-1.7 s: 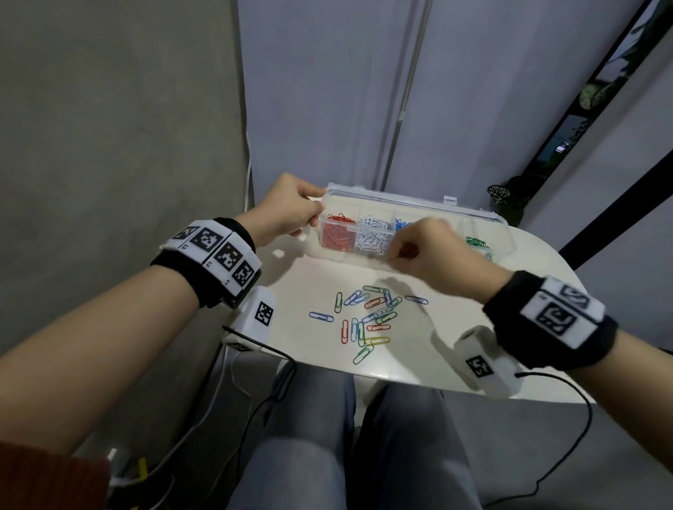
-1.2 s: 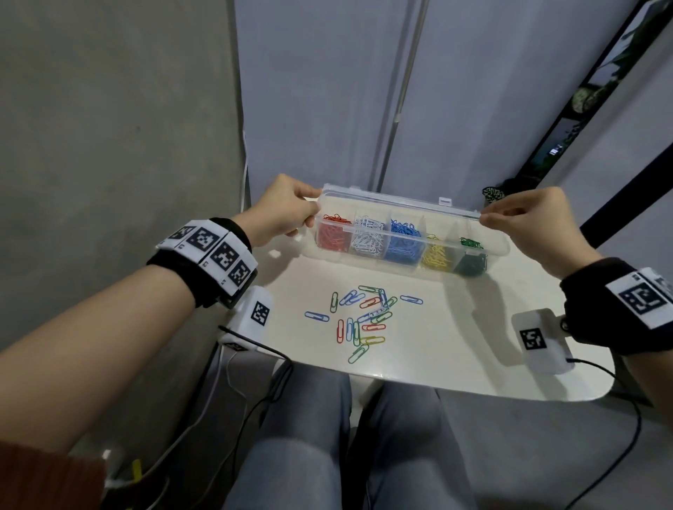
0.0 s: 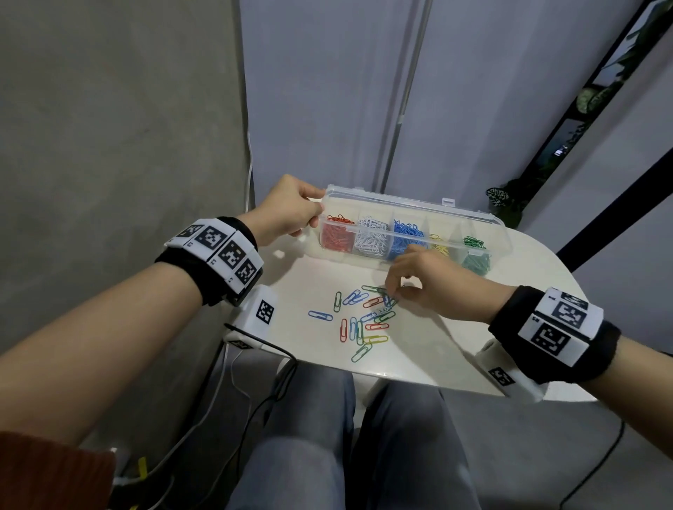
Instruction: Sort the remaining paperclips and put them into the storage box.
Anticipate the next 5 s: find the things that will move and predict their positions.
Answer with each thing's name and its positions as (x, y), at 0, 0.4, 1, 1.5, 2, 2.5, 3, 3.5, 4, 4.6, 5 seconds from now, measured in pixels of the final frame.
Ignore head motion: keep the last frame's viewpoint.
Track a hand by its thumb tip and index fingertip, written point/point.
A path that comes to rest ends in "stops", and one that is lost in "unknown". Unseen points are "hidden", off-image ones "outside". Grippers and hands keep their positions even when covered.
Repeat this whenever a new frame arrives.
blue paperclip: (386, 298) (386, 297) (390, 287) (411, 214) hidden hidden hidden hidden hidden hidden hidden
green paperclip: (391, 304) (391, 304) (391, 304) (391, 304) (391, 297) (391, 296) hidden hidden hidden hidden (468, 213)
green paperclip: (371, 289) (371, 289) (371, 289) (371, 289) (371, 289) (371, 289) (371, 289) (369, 291) (401, 266) (441, 235) (468, 213)
green paperclip: (338, 302) (338, 302) (338, 302) (338, 302) (338, 302) (338, 302) (338, 302) (338, 302) (336, 301) (326, 299) (321, 299)
right hand: (397, 292)/(386, 298) (394, 291)/(386, 293) (399, 286)/(393, 292) (409, 210)/(414, 205) (394, 289)/(391, 283) (399, 294)/(395, 295) (381, 285)/(368, 279) (380, 287)/(372, 289) (337, 299)/(322, 290) (343, 292)/(341, 297) (464, 210)/(467, 208)

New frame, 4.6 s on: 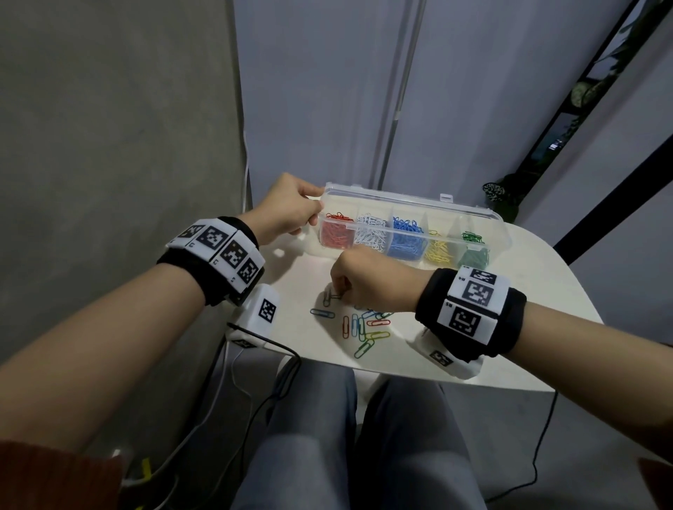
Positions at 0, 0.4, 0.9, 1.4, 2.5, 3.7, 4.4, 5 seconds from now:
green paperclip: (440, 230) (467, 209) hidden hidden hidden hidden hidden hidden
green paperclip: (327, 297) (322, 297) (322, 297) (330, 298) (360, 288) hidden (386, 277) (472, 232)
blue paperclip: (360, 296) (360, 296) (360, 296) hidden (382, 286) (423, 205) hidden hidden
blue paperclip: (323, 313) (323, 313) (323, 313) (329, 311) (352, 299) hidden hidden hidden
left hand: (317, 204)/(323, 193) (318, 204)/(321, 192) (314, 195)/(306, 191) (331, 315)/(332, 294) (346, 305)/(343, 290) (377, 291)/(384, 285) (378, 282)/(373, 282) (373, 296)/(372, 293)
right hand: (344, 290)/(342, 295) (463, 206)/(466, 204) (403, 295)/(392, 274) (367, 335)/(368, 310) (392, 289)/(384, 279) (431, 205)/(428, 210) (391, 279)/(389, 277) (465, 214)/(480, 199)

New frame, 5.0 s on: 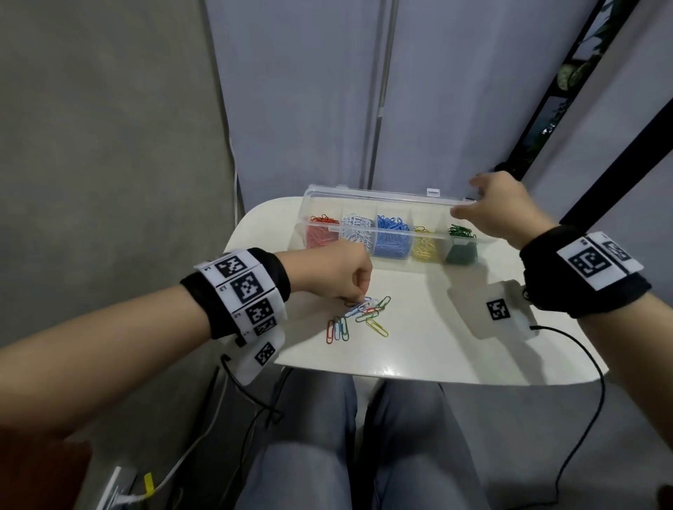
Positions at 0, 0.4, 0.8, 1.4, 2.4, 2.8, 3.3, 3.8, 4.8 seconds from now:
blue paperclip: (364, 301) (371, 301) (418, 209) hidden hidden hidden hidden hidden hidden
green paperclip: (383, 303) (383, 303) (383, 303) (383, 303) (381, 299) (443, 230) (465, 224) hidden hidden
left hand: (361, 298)/(360, 294) (360, 297)/(360, 295) (406, 212)/(401, 209) (351, 293)/(341, 281) (378, 298)/(382, 297) (435, 235)/(434, 231) (463, 231)/(458, 226) (392, 241)/(390, 231) (371, 303)/(371, 294)
right hand: (450, 209)/(465, 192) (481, 229)/(481, 215) (493, 233)/(478, 216) (492, 233)/(477, 213) (493, 234)/(477, 213) (491, 223)/(478, 205) (494, 221)/(479, 201) (495, 223)/(475, 203) (493, 224)/(475, 206)

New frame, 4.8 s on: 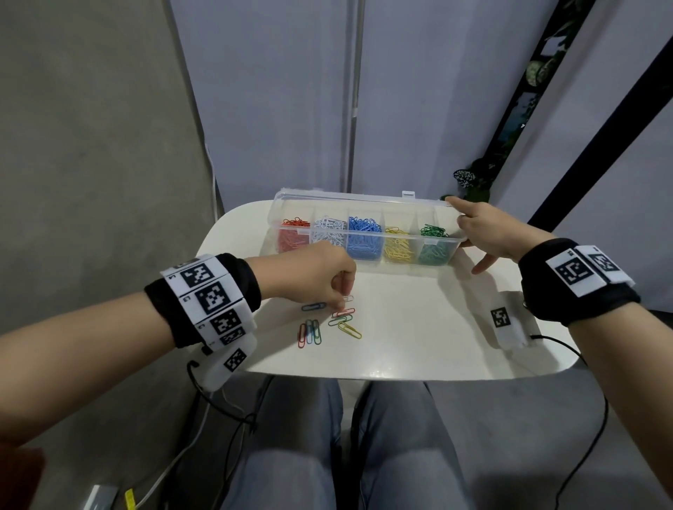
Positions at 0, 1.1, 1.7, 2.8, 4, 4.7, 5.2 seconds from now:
white paperclip: (346, 300) (329, 221) hidden hidden hidden hidden hidden
red paperclip: (326, 302) (326, 302) (322, 289) (345, 275) hidden hidden hidden
red paperclip: (344, 312) (344, 312) (344, 312) (349, 275) hidden hidden hidden
green paperclip: (317, 331) (317, 331) (317, 331) (317, 331) (317, 331) (327, 322) (345, 300)
blue paperclip: (309, 331) (309, 331) (309, 331) (309, 331) hidden (316, 301) (314, 301)
red paperclip: (302, 335) (302, 335) (302, 335) (302, 335) (311, 311) (317, 309) (317, 309)
left hand: (344, 304)/(345, 295) (329, 218)/(327, 218) (329, 296)/(316, 288) (343, 279)/(346, 273) (335, 301)/(336, 284) (317, 317)/(305, 293) (310, 313)/(300, 298)
right hand: (463, 220)/(446, 203) (466, 223)/(446, 206) (465, 224)/(447, 205) (467, 227)/(447, 205) (466, 225)/(447, 198) (325, 307)/(353, 298) (345, 294)/(346, 294)

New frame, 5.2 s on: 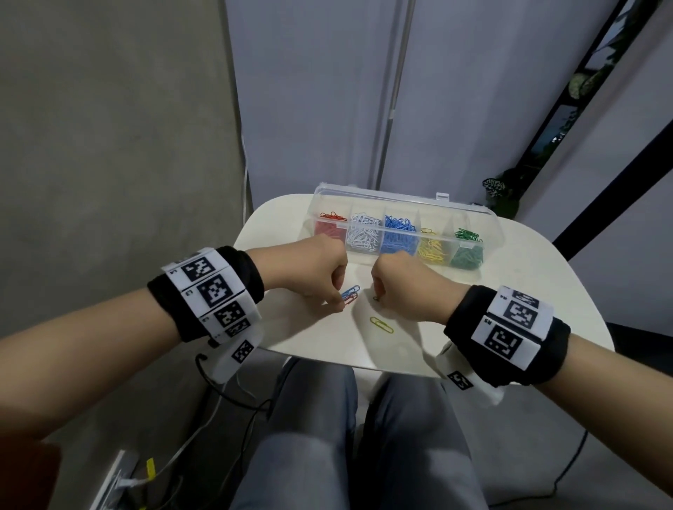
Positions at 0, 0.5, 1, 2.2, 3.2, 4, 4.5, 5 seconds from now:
green paperclip: hidden (413, 272) (477, 202) hidden hidden hidden hidden hidden
green paperclip: (398, 290) (414, 271) (478, 201) hidden hidden hidden hidden hidden
yellow paperclip: (382, 325) (382, 325) (382, 325) (378, 303) (421, 283) hidden hidden hidden
blue paperclip: (348, 293) (355, 296) (353, 294) (350, 278) (403, 211) hidden hidden hidden
blue paperclip: (352, 290) (352, 290) (352, 290) (352, 290) (406, 210) hidden hidden hidden
red paperclip: (350, 299) (350, 299) (350, 299) (350, 299) (350, 299) (360, 301) (357, 303) (339, 193)
left hand: (343, 305)/(333, 289) (347, 295)/(344, 292) (346, 293)/(341, 291) (337, 274)/(341, 274) (395, 213)/(395, 210) (339, 209)/(324, 177) (336, 207)/(321, 183) (323, 198)/(319, 184)
right hand: (379, 289)/(379, 289) (418, 267)/(412, 272) (481, 200)/(482, 201) (385, 295)/(387, 303) (432, 286)/(418, 286) (366, 296)/(357, 297) (365, 297)/(365, 304) (346, 199)/(347, 198)

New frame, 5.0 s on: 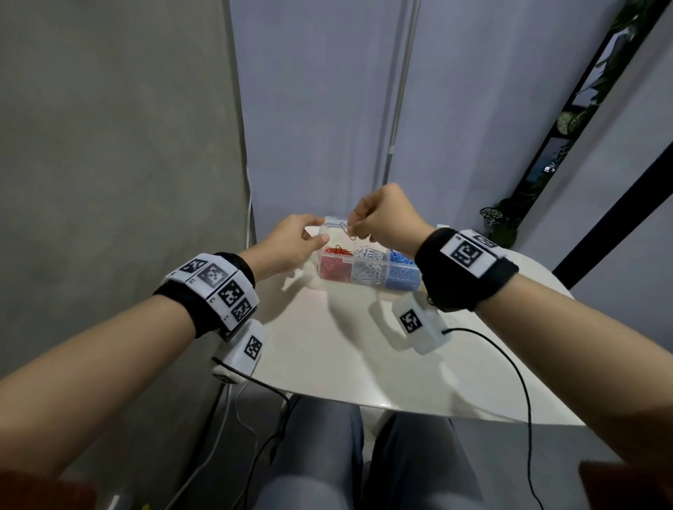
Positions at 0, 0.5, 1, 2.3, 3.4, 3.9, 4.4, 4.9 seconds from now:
left hand: (328, 233)/(324, 218) (325, 214)/(324, 220) (327, 216)/(329, 218) (343, 259)/(341, 244) (346, 271)/(327, 239) (347, 268)/(326, 238) (368, 256)/(349, 232) (389, 247)/(370, 233)
right hand: (351, 234)/(353, 233) (429, 215)/(432, 214) (485, 213)/(489, 216) (469, 289)/(456, 250) (463, 292)/(462, 246) (461, 292)/(460, 230) (449, 274)/(453, 234) (444, 255)/(469, 233)

